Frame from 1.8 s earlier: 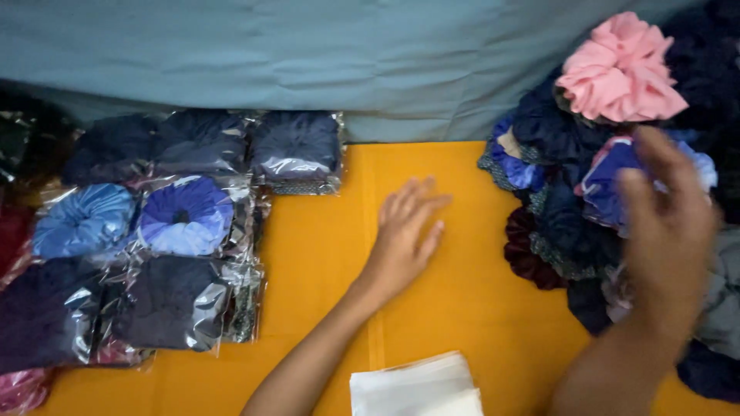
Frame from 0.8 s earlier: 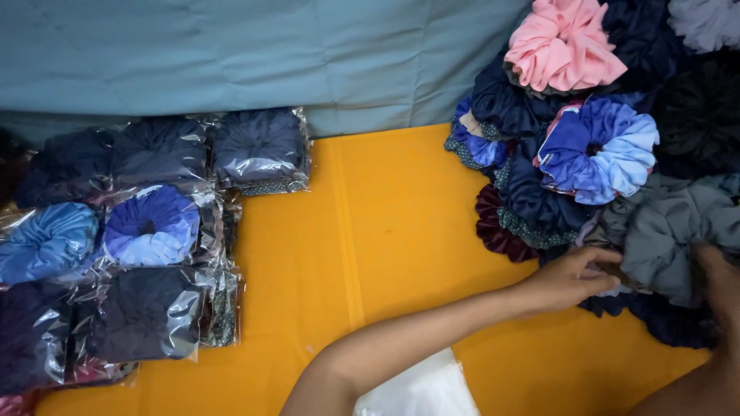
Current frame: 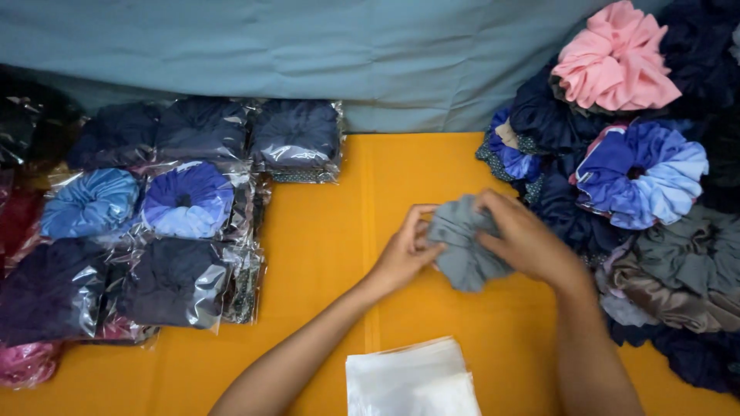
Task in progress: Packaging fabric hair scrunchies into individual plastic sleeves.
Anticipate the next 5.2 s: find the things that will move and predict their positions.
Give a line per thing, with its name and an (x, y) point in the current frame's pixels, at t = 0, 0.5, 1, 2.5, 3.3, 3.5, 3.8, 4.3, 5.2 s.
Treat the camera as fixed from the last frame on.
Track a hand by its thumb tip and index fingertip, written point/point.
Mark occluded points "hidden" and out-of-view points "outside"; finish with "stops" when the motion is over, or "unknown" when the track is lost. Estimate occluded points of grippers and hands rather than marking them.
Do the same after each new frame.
grey fabric scrunchie: (469, 240) (414, 213) stops
left hand: (443, 247)/(437, 206) (393, 219)/(380, 221) (383, 235)/(394, 226) (404, 243)/(395, 244) (407, 248)/(396, 237) (398, 241)/(400, 231) (400, 241)/(398, 237) (404, 244)/(397, 242) (392, 245)/(394, 235)
right hand: (481, 239)/(478, 212) (399, 256)/(398, 225) (422, 252)/(409, 234) (412, 248)/(410, 236) (408, 249)/(404, 233) (433, 240)/(430, 238) (414, 256)/(407, 244) (432, 240)/(431, 237) (419, 246)/(414, 237)

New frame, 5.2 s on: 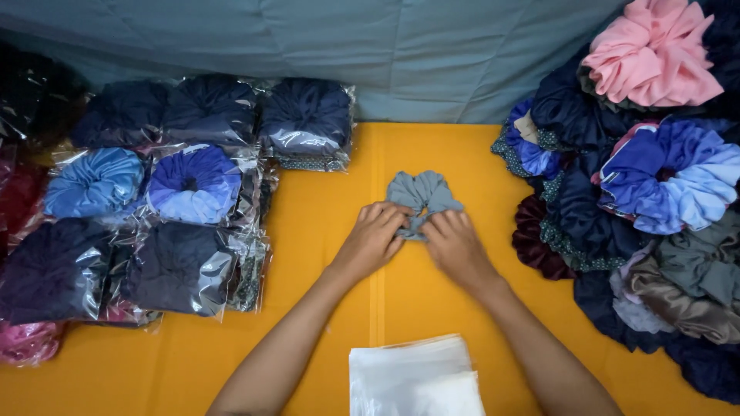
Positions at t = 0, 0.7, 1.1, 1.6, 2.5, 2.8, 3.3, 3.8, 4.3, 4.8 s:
left hand: (402, 239)/(404, 229) (406, 241)/(403, 232) (410, 245)/(407, 229) (410, 241)/(410, 232) (398, 233)/(402, 221) (404, 235)/(412, 231) (401, 231)/(405, 226) (408, 247)/(407, 229) (416, 246)/(405, 233) (397, 232)/(412, 220)
right hand: (429, 240)/(424, 232) (443, 235)/(438, 232) (415, 242)/(413, 227) (408, 260)/(417, 236) (438, 237)/(434, 233) (442, 239)/(438, 228) (446, 229)/(444, 225) (441, 236)/(437, 229) (429, 240)/(426, 231) (416, 247)/(416, 234)

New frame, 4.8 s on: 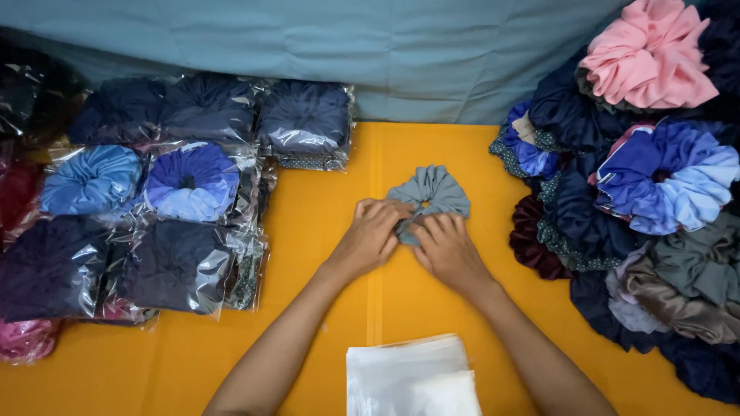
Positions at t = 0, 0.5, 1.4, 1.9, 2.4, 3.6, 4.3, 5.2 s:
grey fabric scrunchie: (427, 205) (426, 201) (425, 199) (424, 208) (424, 208) (419, 206) (494, 198) (469, 225)
clear plastic sleeve: hidden hidden hidden hidden (409, 381) (393, 294) (410, 226) (411, 211)
left hand: (394, 230)/(410, 218) (394, 230)/(411, 220) (397, 227)/(398, 224) (402, 242)/(401, 244) (403, 333)/(383, 321) (378, 248)/(383, 249) (398, 196)/(407, 190) (416, 244)/(416, 233)
right hand: (413, 245)/(414, 232) (417, 251)/(421, 230) (426, 236)/(426, 228) (437, 297)/(442, 291) (437, 342)/(433, 344) (422, 205)/(404, 203) (503, 211)/(498, 180) (474, 227)/(469, 205)

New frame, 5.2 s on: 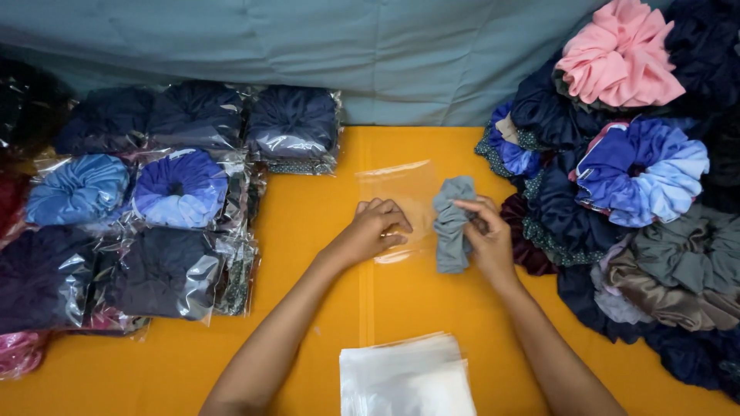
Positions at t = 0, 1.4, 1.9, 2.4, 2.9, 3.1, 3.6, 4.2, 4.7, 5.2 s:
grey fabric scrunchie: (454, 224) (409, 273) (417, 253) (419, 242) (418, 224) (423, 218) (420, 218) (420, 213) (419, 213) (421, 207)
clear plastic sleeve: (399, 213) (406, 203) (405, 204) (407, 200) (417, 192) (415, 195) (416, 201) stops
left hand: (404, 245)/(404, 234) (390, 233)/(424, 212) (390, 235)/(426, 217) (387, 232)/(425, 208) (389, 219)/(390, 213) (407, 232)/(399, 217) (397, 222)/(388, 206) (395, 223)/(386, 203) (401, 221)/(396, 191) (399, 224)/(400, 197)
right hand: (461, 226)/(454, 204) (419, 265)/(401, 261) (431, 244)/(419, 232) (423, 227)/(430, 194) (428, 216)/(440, 197) (430, 206)/(448, 193) (453, 207)/(448, 199) (445, 220)/(449, 192) (422, 239)/(404, 211) (411, 230)/(404, 202)

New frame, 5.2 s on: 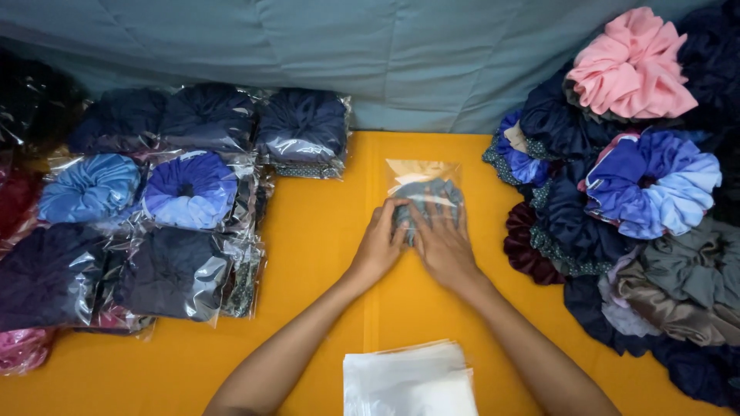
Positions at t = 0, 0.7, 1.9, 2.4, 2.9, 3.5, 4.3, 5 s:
grey fabric scrunchie: (427, 211) (419, 195) stops
left hand: (406, 227)/(407, 201) (400, 235)/(399, 201) (442, 178)/(444, 167) (437, 166)/(442, 164) (446, 198)/(451, 172) (445, 202)/(456, 181) (442, 214)/(456, 193) (438, 216)/(456, 196)
right hand: (417, 234)/(410, 206) (403, 212)/(402, 195) (399, 212)/(400, 191) (405, 217)/(407, 195) (416, 235)/(420, 212) (410, 240)/(409, 216) (473, 219)/(478, 209) (480, 235)/(457, 227)

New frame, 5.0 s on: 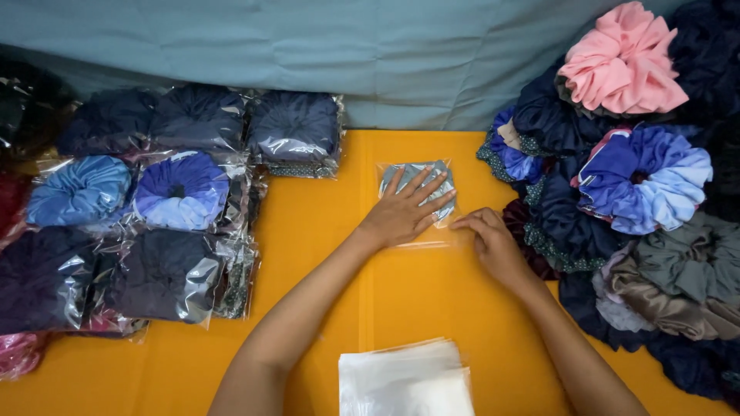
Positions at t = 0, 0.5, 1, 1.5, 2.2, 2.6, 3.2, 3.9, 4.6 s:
grey fabric scrunchie: (417, 192) (417, 192) (420, 192) (419, 192) (419, 193) (421, 194) (421, 194) (422, 184) (417, 221)
clear plastic sleeve: (417, 201) (417, 199) (420, 195) (419, 194) (419, 195) (421, 195) (421, 194) (422, 185) (417, 221)
left hand: (433, 216)/(451, 195) (433, 216)/(451, 195) (420, 228)/(416, 221) (391, 234)/(391, 231) (387, 222)/(378, 212) (392, 222)/(382, 224) (387, 220)/(391, 216) (397, 199)/(395, 187) (392, 203)/(379, 192)
right hand: (475, 234)/(452, 226) (457, 229)/(456, 229) (456, 215)/(452, 212) (454, 215)/(452, 211) (456, 212)/(460, 206) (463, 215)/(464, 212) (457, 219)/(448, 207) (459, 203)/(457, 191) (448, 198)/(449, 186)

